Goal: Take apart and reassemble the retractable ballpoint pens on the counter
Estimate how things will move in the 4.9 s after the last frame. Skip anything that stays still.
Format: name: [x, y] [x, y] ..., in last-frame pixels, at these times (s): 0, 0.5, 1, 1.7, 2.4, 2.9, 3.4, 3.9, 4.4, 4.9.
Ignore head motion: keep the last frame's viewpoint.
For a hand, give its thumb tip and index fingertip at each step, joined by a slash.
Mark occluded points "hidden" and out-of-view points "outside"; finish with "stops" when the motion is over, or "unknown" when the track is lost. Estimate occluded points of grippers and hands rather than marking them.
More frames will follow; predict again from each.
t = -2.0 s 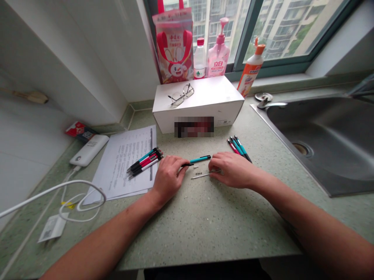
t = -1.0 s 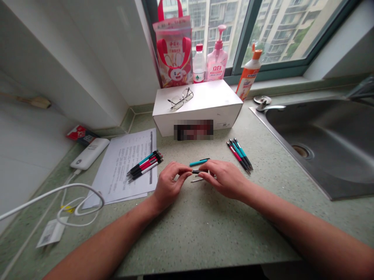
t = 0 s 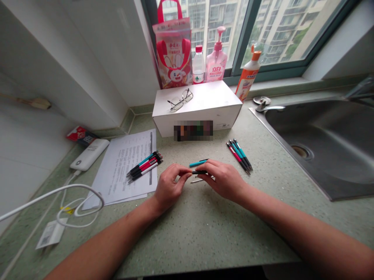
black pen grip section: [199, 173] [199, 173] [187, 186] hidden hidden [202, 171] [203, 176] [200, 175] [197, 175] [196, 173]
left hand: [190, 173]/[190, 174] [190, 174]/[192, 175] [188, 173]/[190, 173] [181, 170]/[184, 169] [182, 170]/[183, 168] [185, 172]/[185, 173] [194, 178]/[194, 177] [196, 181]/[198, 180] [193, 178]/[194, 177] [191, 176]/[192, 174]
right hand: [197, 176]/[195, 172] [199, 175]/[197, 173] [199, 176]/[199, 176] [188, 200]/[184, 200] [183, 202]/[176, 201] [203, 174]/[199, 167] [197, 179]/[195, 176] [197, 178]/[197, 177] [199, 176]/[197, 175] [199, 175]/[197, 173]

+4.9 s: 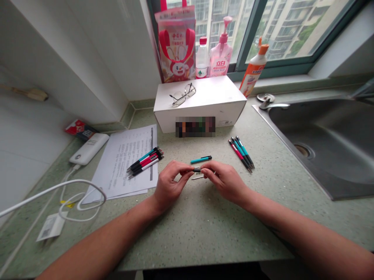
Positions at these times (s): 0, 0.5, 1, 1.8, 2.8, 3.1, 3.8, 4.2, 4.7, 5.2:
teal pen barrel: [201, 159] [201, 159] [201, 159] [201, 159] [201, 159] [201, 159] [200, 160] [201, 165] [206, 165] [204, 167]
black pen grip section: [198, 170] [199, 168] [197, 169] [196, 172] hidden hidden hidden [189, 172] stops
thin white ink refill: [199, 177] [199, 177] [199, 177] [199, 177] [209, 175] [208, 174] stops
right hand: [200, 171]/[199, 170] [200, 171]/[200, 166] [201, 170]/[199, 171] [202, 172]/[203, 172] [221, 172]/[221, 175] [218, 172]/[218, 175] [204, 165]/[199, 159] [207, 165]/[204, 164] [212, 164]/[210, 165] [210, 165]/[208, 167]

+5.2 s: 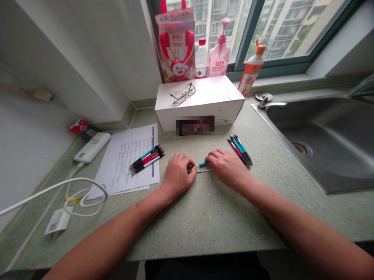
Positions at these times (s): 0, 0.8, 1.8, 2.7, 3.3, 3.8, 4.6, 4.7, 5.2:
teal pen barrel: [203, 164] [202, 164] [202, 164] [202, 164] [201, 162] [200, 162] [204, 156] [206, 154] [216, 146]
thin white ink refill: [205, 171] [205, 171] [205, 171] [205, 171] [205, 171] [205, 171] [205, 171] [206, 169] [199, 153]
left hand: [193, 167]/[193, 169] [194, 167]/[194, 168] [193, 167]/[193, 168] [193, 165]/[193, 166] [193, 164]/[193, 166] [194, 165]/[194, 166] [199, 170]/[197, 165] [199, 173]/[198, 170] [185, 159]/[185, 160]
right hand: [210, 162]/[208, 164] [209, 163]/[207, 163] [210, 161]/[206, 162] [209, 162]/[206, 163] [206, 161]/[203, 162] [205, 162]/[202, 161] [208, 160]/[205, 158] [210, 159]/[206, 156] [218, 148]/[214, 146]

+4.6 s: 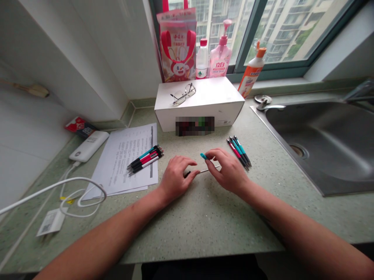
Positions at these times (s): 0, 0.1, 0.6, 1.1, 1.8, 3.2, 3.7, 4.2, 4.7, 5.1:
teal pen barrel: [204, 156] [206, 155] [216, 147] [211, 151] [215, 149] [204, 165] [199, 170] [199, 171] [199, 170] [201, 165]
black pen grip section: [186, 174] [186, 174] [186, 174] [186, 174] [187, 176] [188, 166] [190, 170] [192, 172] [191, 171] [189, 166]
thin white ink refill: [207, 170] [206, 170] [199, 154] [196, 154] [203, 140] [196, 166] hidden hidden hidden hidden
left hand: [198, 171]/[196, 166] [199, 173]/[197, 171] [185, 159]/[184, 161] [183, 158]/[183, 160] [190, 175]/[187, 174] [192, 168]/[195, 167] [195, 172]/[197, 170] [196, 173]/[198, 171] [195, 172]/[197, 170] [192, 168]/[192, 166]
right hand: [207, 161]/[204, 158] [209, 160]/[206, 157] [218, 149]/[214, 147] [216, 152]/[210, 150] [217, 153]/[208, 143] [203, 167]/[199, 165] [199, 170]/[197, 170] [199, 172]/[198, 173] [199, 170]/[199, 170] [201, 166]/[201, 166]

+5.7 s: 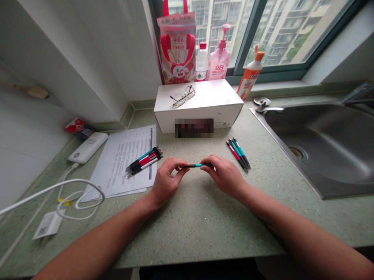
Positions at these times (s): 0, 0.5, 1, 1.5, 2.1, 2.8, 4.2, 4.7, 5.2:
teal pen barrel: [202, 166] [202, 165] [200, 166] [201, 165] [203, 161] [203, 157] [226, 146] [224, 150] hidden
left hand: [188, 168]/[188, 166] [189, 168]/[188, 165] [190, 169]/[190, 167] [189, 169]/[190, 167] [187, 168]/[187, 167] [189, 169]/[187, 169] [193, 175]/[193, 172] [191, 173]/[192, 171] [190, 173]/[192, 170]
right hand: [201, 166]/[202, 166] [201, 166]/[202, 165] [202, 166]/[201, 167] [202, 167]/[200, 167] [209, 154]/[208, 151] [211, 151]/[208, 139] [222, 148]/[222, 137] [224, 151]/[229, 138] [230, 148]/[231, 141]

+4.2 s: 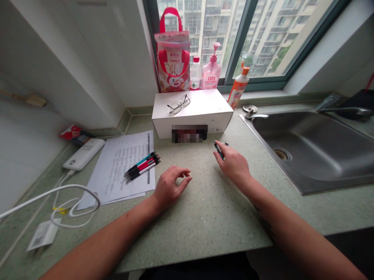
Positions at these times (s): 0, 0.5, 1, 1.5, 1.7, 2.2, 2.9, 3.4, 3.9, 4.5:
teal pen barrel: [219, 150] [218, 154] hidden hidden hidden [225, 155] stops
white pen with black grip: [144, 170] [144, 170] [144, 170] [157, 170] [162, 170] [175, 169] [190, 167] [190, 167] [190, 169] [191, 172]
left hand: [190, 178]/[190, 175] [188, 177]/[189, 174] [187, 176]/[189, 174] [159, 164]/[160, 161] [151, 165]/[153, 165] [175, 170]/[175, 171] [184, 172]/[183, 170] [183, 170]/[184, 171] [185, 172]/[186, 171] [187, 173]/[188, 172]
right hand: [215, 152]/[215, 142] [217, 155]/[222, 143] [223, 152]/[223, 145] [221, 152]/[223, 144] [219, 153]/[220, 144] [196, 171]/[192, 162] [201, 161]/[201, 166] [201, 165]/[199, 162] [197, 169]/[195, 165] [196, 172]/[194, 173]

